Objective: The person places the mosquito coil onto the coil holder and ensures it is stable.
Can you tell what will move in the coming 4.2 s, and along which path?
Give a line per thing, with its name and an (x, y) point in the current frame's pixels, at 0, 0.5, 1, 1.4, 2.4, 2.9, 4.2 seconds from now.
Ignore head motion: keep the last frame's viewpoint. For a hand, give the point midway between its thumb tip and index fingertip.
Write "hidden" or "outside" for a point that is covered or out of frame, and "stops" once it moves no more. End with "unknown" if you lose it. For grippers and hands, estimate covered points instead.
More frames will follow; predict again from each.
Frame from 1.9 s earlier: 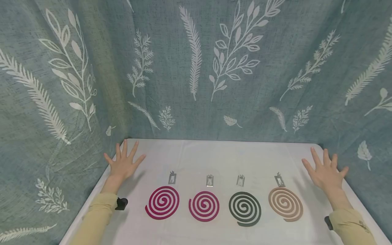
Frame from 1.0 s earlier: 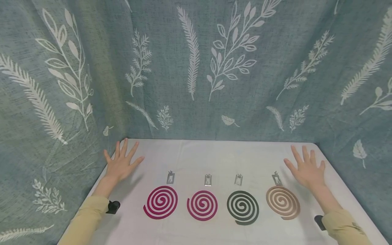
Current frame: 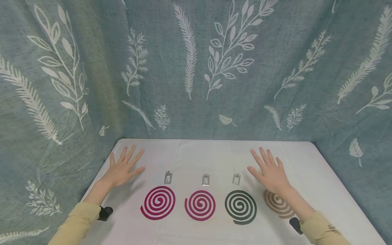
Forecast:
left hand: (139, 157) (144, 165) (145, 177) (146, 183) (145, 188) stops

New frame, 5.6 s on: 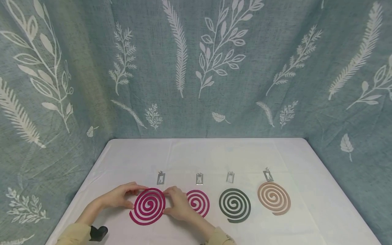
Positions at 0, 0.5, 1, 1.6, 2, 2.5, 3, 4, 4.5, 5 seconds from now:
magenta spiral mosquito coil: (149, 206) (152, 201) (152, 195) (154, 177) (155, 169) (157, 163) (157, 160) (158, 163) (159, 167) (160, 169)
left hand: (137, 195) (138, 191) (137, 186) (135, 171) (135, 164) (137, 160) (137, 158) (139, 160) (140, 165) (140, 168)
right hand: (157, 199) (159, 194) (161, 187) (166, 172) (166, 166) (166, 163) (166, 161) (166, 163) (166, 168) (167, 170)

